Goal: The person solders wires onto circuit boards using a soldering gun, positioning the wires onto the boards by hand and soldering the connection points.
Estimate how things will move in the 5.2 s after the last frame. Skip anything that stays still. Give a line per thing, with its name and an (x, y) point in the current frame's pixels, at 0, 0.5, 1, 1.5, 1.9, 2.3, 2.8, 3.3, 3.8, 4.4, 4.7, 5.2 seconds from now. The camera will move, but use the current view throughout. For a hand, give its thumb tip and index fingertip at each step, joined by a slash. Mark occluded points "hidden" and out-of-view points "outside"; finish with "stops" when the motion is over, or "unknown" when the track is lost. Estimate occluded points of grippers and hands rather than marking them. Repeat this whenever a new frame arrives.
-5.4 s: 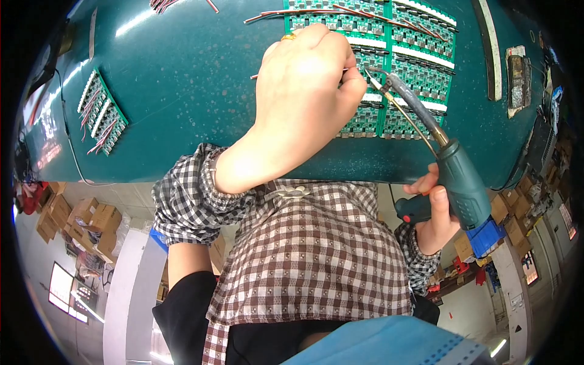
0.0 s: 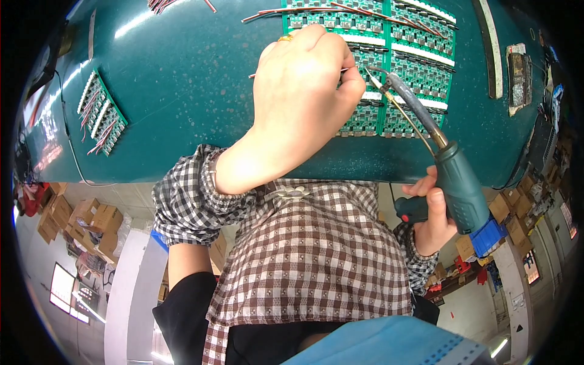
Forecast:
teal soldering gun: (454, 177) (471, 179) (490, 172) (492, 175) (487, 176) (487, 174) (487, 176) (487, 175) (491, 172) (451, 48) (423, 4) (492, 98)
short red, white and black wire: (346, 69) (343, 71) (321, 67) (321, 67) (321, 67) (321, 67) (321, 67) (321, 67) (321, 67) hidden hidden hidden
short red, white and black wire: hidden hidden (203, 1) (230, 12) (230, 5) (248, 8) (235, 30) (231, 33) (227, 24) (331, 69) (297, 61) (384, 104)
short red, white and black wire: hidden hidden hidden hidden hidden hidden hidden hidden hidden hidden (283, 20) outside
left hand: (343, 68)/(340, 65) (342, 67)/(340, 66) (224, 40)/(209, 30) (225, 19)/(211, 21) (224, 12)/(219, 12) (238, 16)/(238, 13) (225, 33)/(221, 29) (223, 30)/(218, 29) (225, 29)/(217, 25) (321, 85)/(323, 63) (250, 55)/(231, 45) (363, 109)/(362, 110)
right hand: (434, 188)/(435, 164) (457, 192)/(448, 163) (483, 183)/(468, 156) (484, 188)/(470, 161) (478, 189)/(466, 162) (478, 189)/(466, 160) (479, 190)/(465, 161) (479, 189)/(465, 160) (481, 187)/(468, 153) (347, 75)/(394, 12) (322, 38)/outside (403, 99)/(450, 55)

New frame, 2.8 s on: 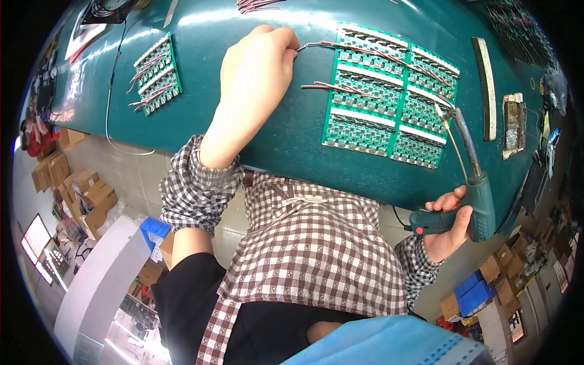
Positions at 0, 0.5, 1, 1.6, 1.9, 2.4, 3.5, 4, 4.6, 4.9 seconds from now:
teal soldering gun: (478, 198) (478, 197) (481, 191) (442, 77) (428, 51) (472, 113) (474, 194) (470, 191) (518, 219) (509, 226)
short red, white and black wire: (299, 49) (296, 50) (295, 42) (368, 85) (345, 79) (398, 115) (374, 96) (374, 96) (370, 95) (369, 93)
short red, white and black wire: hidden hidden hidden hidden (334, 52) (318, 29) stops
left hand: (290, 49)/(288, 45) (289, 47)/(285, 44) (292, 46)/(286, 41) (360, 94)/(362, 83) (318, 65)/(305, 54) (383, 120)/(384, 114) (379, 98)/(374, 96) (376, 98)/(372, 93) (374, 98)/(370, 94) (372, 97)/(369, 92)
right hand: (471, 209)/(459, 187) (471, 208)/(460, 186) (472, 202)/(462, 178) (378, 90)/(411, 56) (366, 65)/(387, 39) (412, 114)/(445, 87) (473, 207)/(457, 187) (471, 202)/(450, 187) (509, 212)/(509, 206) (503, 224)/(500, 210)

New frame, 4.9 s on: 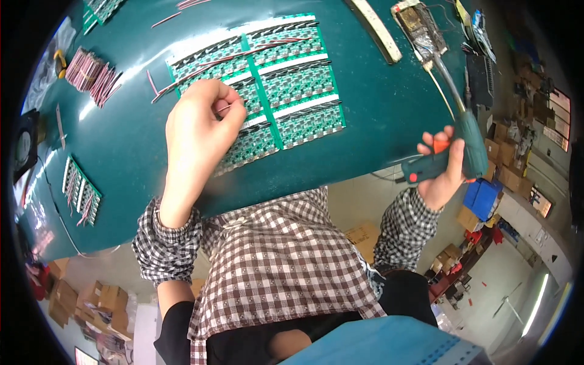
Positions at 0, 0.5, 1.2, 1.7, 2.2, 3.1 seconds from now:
teal soldering gun: (468, 140) (437, 140) (411, 141) (400, 150) (390, 150) (405, 138)
short red, white and black wire: (224, 109) (231, 109) (239, 105) hidden hidden hidden
left hand: (234, 107)/(230, 104) (239, 107)/(234, 106) (244, 104)/(241, 100) (244, 101)/(241, 100) (245, 102)/(240, 99) (243, 103)/(238, 103)
right hand: (460, 142)/(450, 128) (444, 154)/(413, 140) (415, 160)/(389, 139) (387, 171)/(379, 146) (367, 175)/(367, 149) (382, 166)/(383, 135)

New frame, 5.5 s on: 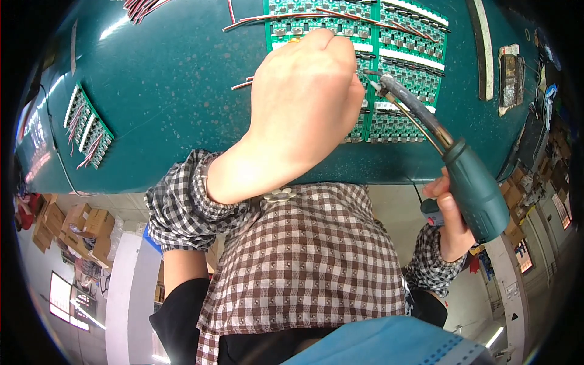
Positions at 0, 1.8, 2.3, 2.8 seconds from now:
right hand: (438, 195)/(449, 165) (427, 195)/(440, 168) (421, 196)/(436, 172) (430, 195)/(443, 167)

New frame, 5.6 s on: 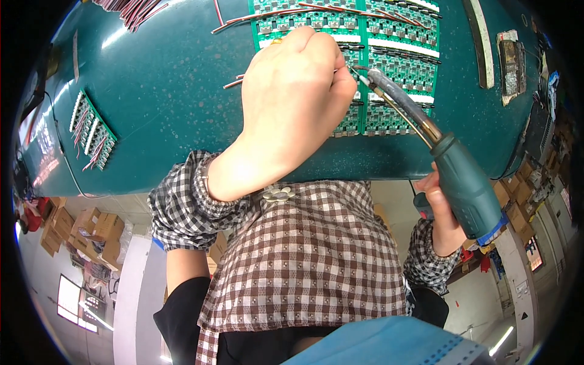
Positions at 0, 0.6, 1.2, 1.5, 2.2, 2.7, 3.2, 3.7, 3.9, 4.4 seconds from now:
teal soldering gun: (458, 173) (460, 175) (474, 169) (475, 163) (477, 157) (481, 158) (483, 158) (485, 161) stops
short red, white and black wire: hidden hidden (325, 71) (312, 75) (313, 81) (323, 82) (326, 82) (329, 82) (329, 80) (318, 82)
right hand: (425, 187)/(439, 158) (427, 190)/(441, 160) (463, 184)/(450, 154) (469, 178)/(452, 149) (474, 174)/(452, 147) (479, 174)/(457, 148) (481, 176)/(459, 148) (484, 180)/(462, 153) stops

